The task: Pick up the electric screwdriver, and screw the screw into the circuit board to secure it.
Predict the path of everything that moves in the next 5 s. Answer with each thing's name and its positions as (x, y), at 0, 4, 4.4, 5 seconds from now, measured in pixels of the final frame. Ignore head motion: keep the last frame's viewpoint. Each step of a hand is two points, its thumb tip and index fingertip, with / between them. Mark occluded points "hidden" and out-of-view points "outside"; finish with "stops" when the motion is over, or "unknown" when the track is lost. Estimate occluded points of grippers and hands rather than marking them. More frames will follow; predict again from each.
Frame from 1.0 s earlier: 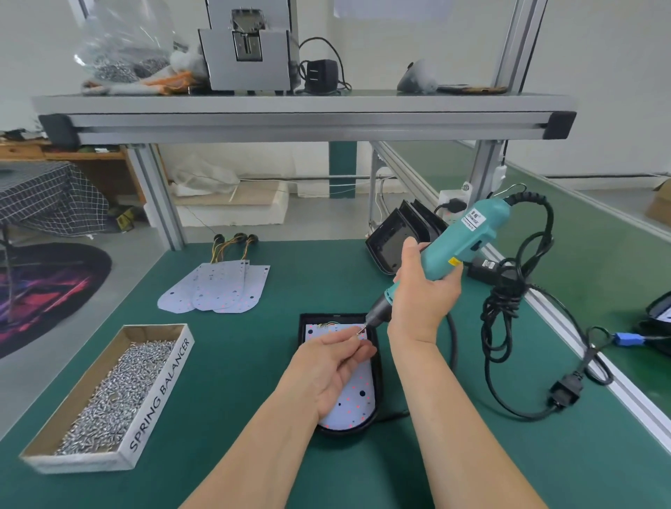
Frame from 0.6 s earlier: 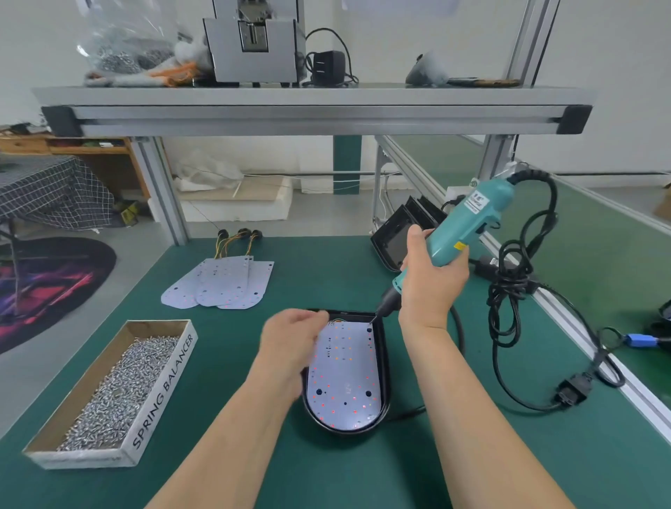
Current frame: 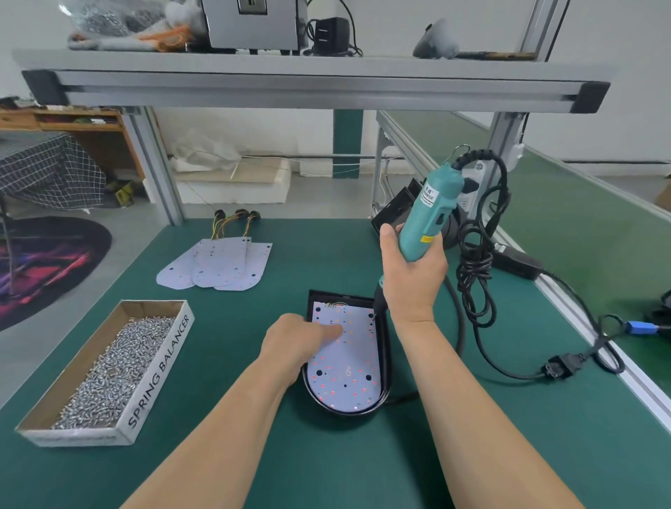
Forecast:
teal electric screwdriver: (421, 229) hidden (501, 305) (502, 304)
left hand: (345, 329)/(327, 337) (351, 377)/(343, 371) (356, 373)/(353, 371) (349, 372)/(359, 365)

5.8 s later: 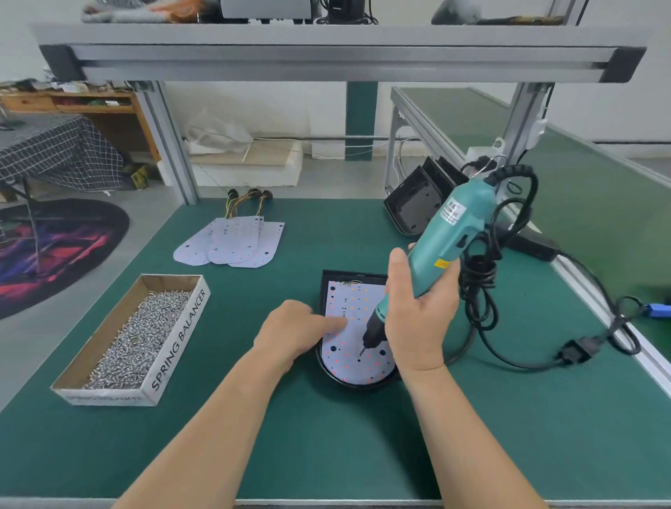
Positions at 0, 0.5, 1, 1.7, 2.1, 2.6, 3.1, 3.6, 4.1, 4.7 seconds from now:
teal electric screwdriver: (435, 252) (425, 254) (407, 250) (502, 253) (505, 243) (499, 230) (500, 226) (499, 227) (496, 236) (491, 214)
small silver screw: hidden hidden hidden hidden hidden (350, 307) (349, 309) (348, 310) (354, 311) (355, 292)
left hand: (345, 322)/(306, 323) (346, 323)/(330, 325) (343, 321)/(308, 324) (276, 333)/(285, 310) (317, 309)/(328, 309) (342, 327)/(356, 316) (339, 311)/(353, 304) (344, 323)/(352, 307) (346, 317)/(363, 294) (325, 306)/(333, 300)
right hand: (401, 248)/(414, 251) (391, 256)/(406, 263) (375, 256)/(393, 275) (466, 235)/(472, 246) (477, 221)/(475, 238) (469, 207)/(470, 225) (469, 203)/(470, 222) (468, 205)/(468, 225) (467, 216)/(467, 231) (463, 196)/(467, 210)

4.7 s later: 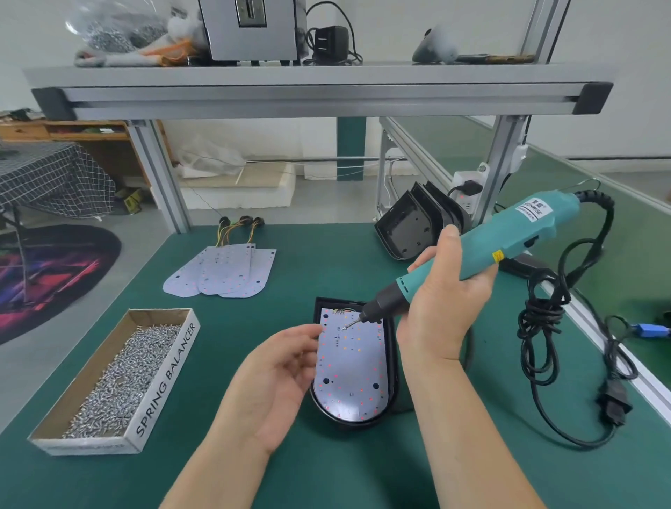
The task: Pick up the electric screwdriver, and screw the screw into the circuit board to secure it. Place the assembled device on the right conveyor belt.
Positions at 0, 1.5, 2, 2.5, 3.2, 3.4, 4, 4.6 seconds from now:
teal electric screwdriver: (475, 250) (361, 229) (438, 214) (507, 313) (507, 321) stops
black casing with fitted circuit board: (353, 362) (352, 369) (355, 363) (353, 364) (367, 365) (383, 362) (593, 325) outside
left hand: (315, 342)/(323, 334) (344, 340)/(335, 346) (347, 339)/(331, 342) (346, 341)/(330, 346) (352, 337)/(348, 342) (369, 330)/(362, 335) (382, 314)/(388, 340) (383, 317)/(390, 339)
right hand: (448, 230)/(453, 243) (337, 234)/(353, 247) (408, 207)/(426, 212) (486, 321)/(522, 304) (444, 331)/(450, 338) (424, 313)/(427, 333) (661, 320)/outside outside

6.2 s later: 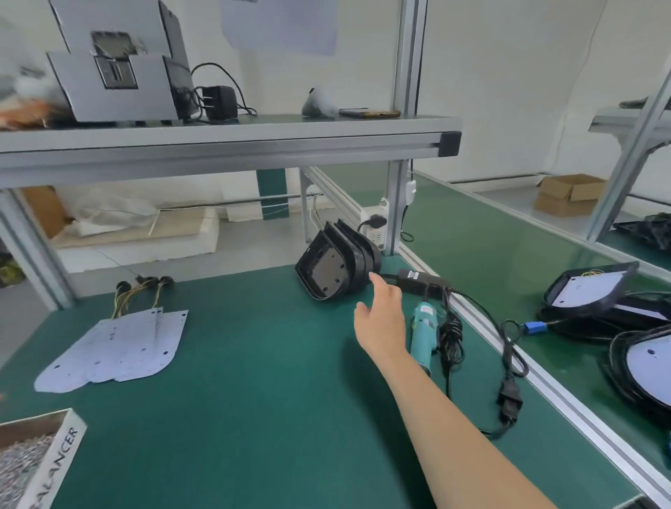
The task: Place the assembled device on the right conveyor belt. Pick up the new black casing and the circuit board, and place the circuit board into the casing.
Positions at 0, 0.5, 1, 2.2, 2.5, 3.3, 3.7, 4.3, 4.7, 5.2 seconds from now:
black plastic casing: (324, 269) (324, 269) (314, 266) (245, 408) (236, 444) stops
white LED circuit board with cable: (126, 344) (126, 344) (127, 344) (175, 354) (220, 392) (283, 389) (197, 346) outside (128, 276) (207, 350)
white LED circuit board with cable: hidden hidden hidden (131, 350) (131, 350) (131, 350) (131, 350) (159, 373) (130, 370) (130, 370)
right hand: (365, 300)/(372, 272) (332, 285)/(335, 275) (332, 292)/(333, 282) (287, 339)/(281, 342) (263, 320)/(269, 262) (246, 318)/(236, 325) (254, 378)/(233, 352) (212, 353)/(208, 328) (286, 285)/(285, 294) (299, 328)/(298, 343)

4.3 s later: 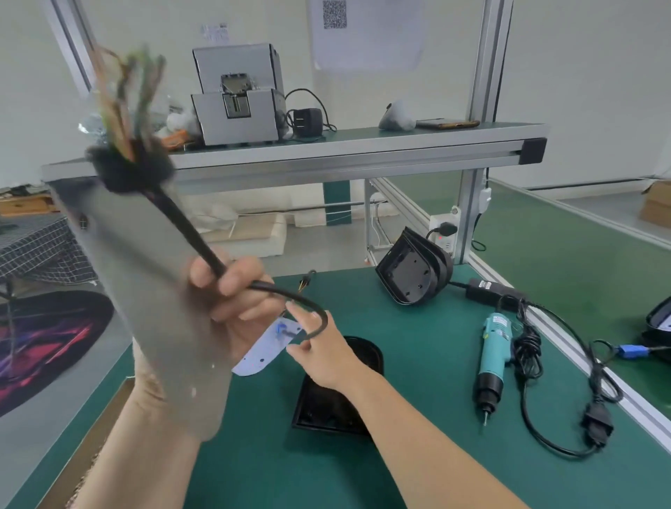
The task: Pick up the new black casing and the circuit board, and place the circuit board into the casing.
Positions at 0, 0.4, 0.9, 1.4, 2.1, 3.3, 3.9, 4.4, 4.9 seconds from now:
black plastic casing: (333, 397) (333, 397) (333, 397) (333, 397) (327, 336) (271, 303) (205, 270) (208, 296) (230, 309)
white LED circuit board with cable: (152, 304) (242, 268) (294, 337) (313, 376) (282, 349) (230, 325) (187, 326) (256, 367) (296, 367)
left hand: (259, 248)/(274, 259) (242, 278)/(251, 276) (287, 345)/(299, 340) (313, 376)/(332, 375) (265, 349)/(280, 337) (213, 331)/(224, 314) (155, 318)/(173, 298) (229, 369)/(242, 343) (210, 342)/(248, 314)
right hand: (295, 340)/(292, 318) (364, 284)/(363, 292) (374, 324)/(372, 338) (346, 345)/(338, 354) (350, 358)/(360, 294) (327, 356)/(307, 316) (331, 322)/(328, 335) (284, 257)/(264, 266) (315, 287)/(313, 291)

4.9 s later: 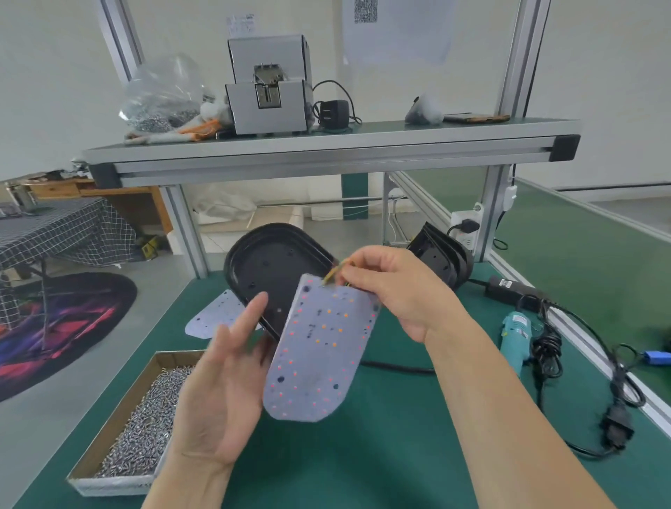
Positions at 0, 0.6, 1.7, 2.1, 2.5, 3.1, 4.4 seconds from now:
black plastic casing: (281, 278) (303, 281) (330, 327) (339, 338) (353, 353) (353, 366) (344, 381)
white LED circuit board with cable: (320, 348) (370, 434) (383, 411) (363, 412) (377, 420) (380, 411) (331, 371)
left hand: (243, 318)/(275, 296) (265, 335)/(296, 310) (307, 305)/(311, 269) (319, 327)/(333, 288) (323, 336)/(340, 296) (329, 333)/(336, 305) (296, 294)/(323, 301)
right hand: (340, 273)/(338, 277) (332, 323)/(357, 311) (355, 279)/(349, 265) (355, 291)/(352, 285) (359, 297)/(356, 296) (348, 304)/(356, 303) (339, 324)/(349, 320)

